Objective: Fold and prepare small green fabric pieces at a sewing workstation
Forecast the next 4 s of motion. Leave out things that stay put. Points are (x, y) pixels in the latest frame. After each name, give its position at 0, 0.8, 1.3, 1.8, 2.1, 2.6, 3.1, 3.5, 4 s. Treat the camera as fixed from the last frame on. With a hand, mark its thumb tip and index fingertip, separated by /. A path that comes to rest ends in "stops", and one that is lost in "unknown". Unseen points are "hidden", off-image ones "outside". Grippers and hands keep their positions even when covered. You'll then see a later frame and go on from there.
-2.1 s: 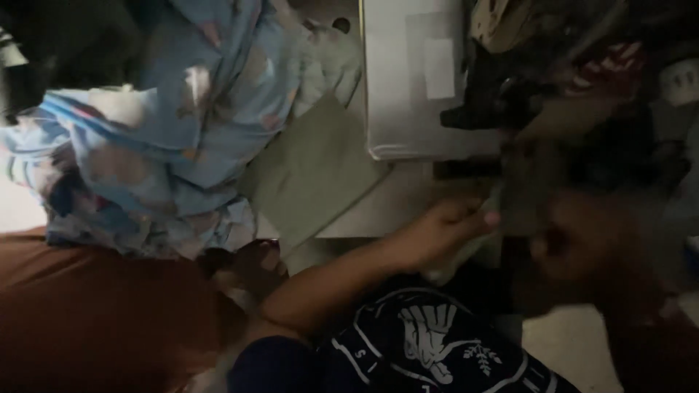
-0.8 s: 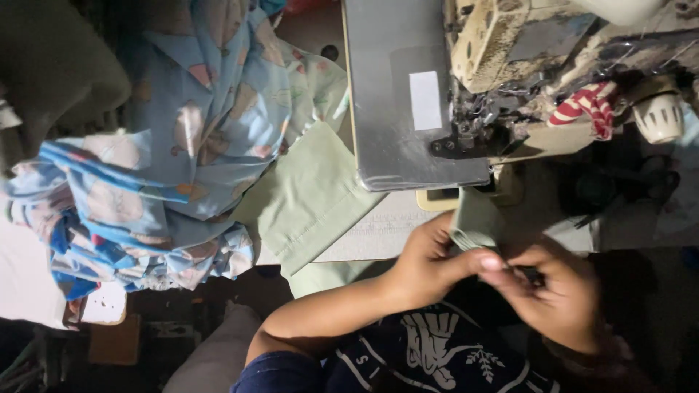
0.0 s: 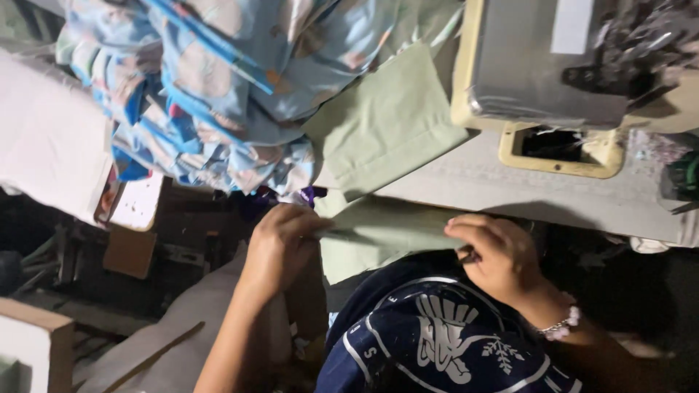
bunch of green fabric pieces: hidden hidden outside outside outside (389, 50) (407, 78) stops
light green fabric piece: hidden hidden hidden hidden hidden hidden (360, 3) (521, 188) (499, 198)
small thread snips: (466, 253) (522, 220) (516, 219) (517, 218) (514, 219) (515, 220) (517, 220) (643, 245) (570, 227)
left hand: (321, 236)/(331, 225) (339, 122)/(337, 49) (360, 101)/(362, 8) (377, 132)/(386, 26) (389, 146)/(408, 37) (414, 124)/(400, 88) (377, 53)/(338, 41) (508, 183)/(502, 159) (523, 191)/(503, 200)
right hand: (457, 241)/(449, 232) (498, 206)/(499, 195) (493, 209)/(493, 201) (494, 206)/(496, 199) (497, 206)/(497, 199) (496, 204)/(496, 197) (499, 204)/(499, 198) (577, 229)/(618, 179) (551, 231)/(563, 209)

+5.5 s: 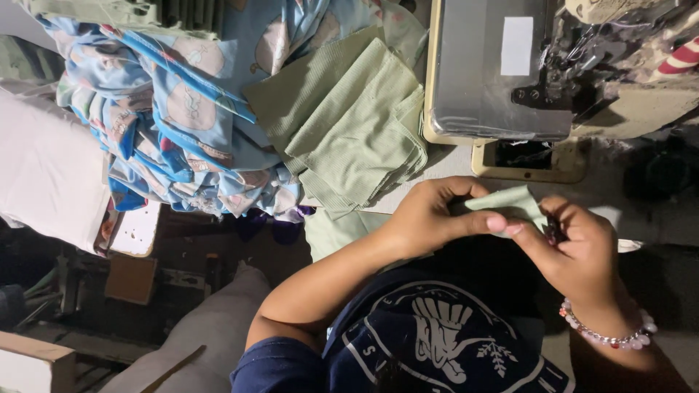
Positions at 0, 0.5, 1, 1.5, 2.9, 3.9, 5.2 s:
light green fabric piece: (502, 206) (491, 209) (490, 211) (487, 235) (474, 248) (501, 224) (489, 210)
small thread snips: (552, 229) (540, 222) (534, 214) (527, 243) (539, 270) (575, 225) (524, 225)
left hand: (499, 223)/(496, 214) (491, 195)/(495, 201) (490, 199)/(492, 205) (503, 206)/(498, 216) (508, 220)/(502, 232) (496, 216)/(478, 229) (489, 201)/(474, 219)
right hand: (514, 225)/(524, 230) (524, 220)/(540, 207) (522, 216)/(541, 206) (528, 259)/(540, 246) (522, 250)/(511, 260) (530, 222)/(541, 221) (511, 226)/(524, 221)

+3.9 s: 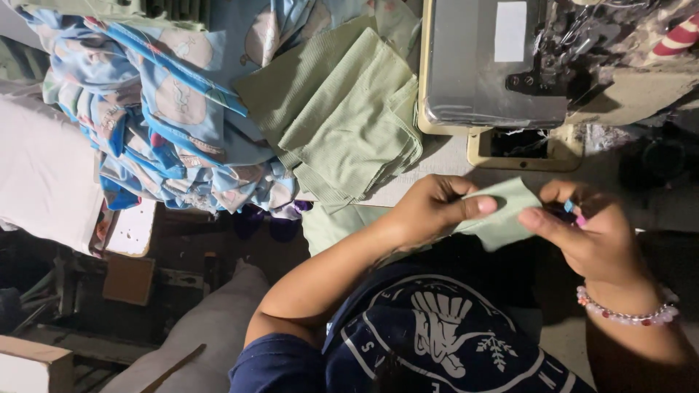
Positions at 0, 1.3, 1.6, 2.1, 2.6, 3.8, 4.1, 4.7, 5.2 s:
light green fabric piece: (497, 214) (484, 200) (486, 196) (494, 190) (485, 200) (481, 187) stops
small thread snips: (570, 214) (520, 215) (514, 215) (528, 215) (542, 216) (532, 217) (533, 215) (519, 230) (512, 220)
left hand: (492, 206)/(473, 219) (484, 191)/(470, 210) (488, 192)/(475, 211) (484, 173)/(478, 184) (489, 185)/(471, 203) (477, 172)/(454, 193) (481, 179)/(457, 199) (482, 178)/(459, 199) (485, 185)/(463, 199)
right hand: (525, 211)/(536, 210) (506, 216)/(519, 211) (502, 218)/(516, 212) (524, 277)/(540, 266) (509, 202)/(508, 201) (496, 212)/(504, 200) (498, 205)/(495, 208) (497, 203)/(500, 190) (509, 202)/(504, 198)

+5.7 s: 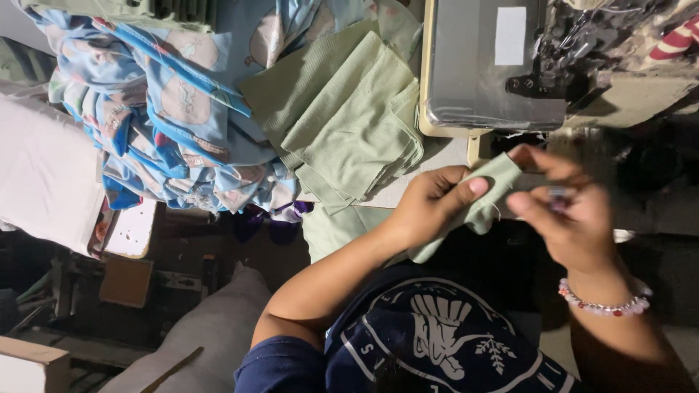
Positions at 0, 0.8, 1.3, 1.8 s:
small thread snips: (557, 201) (502, 215) (512, 227) (505, 217)
left hand: (483, 184)/(471, 203) (476, 179)/(441, 202) (485, 186)/(473, 206) (480, 181)/(444, 204)
right hand: (522, 196)/(528, 164) (495, 215)/(505, 208) (492, 228)/(505, 213) (494, 217)/(509, 209)

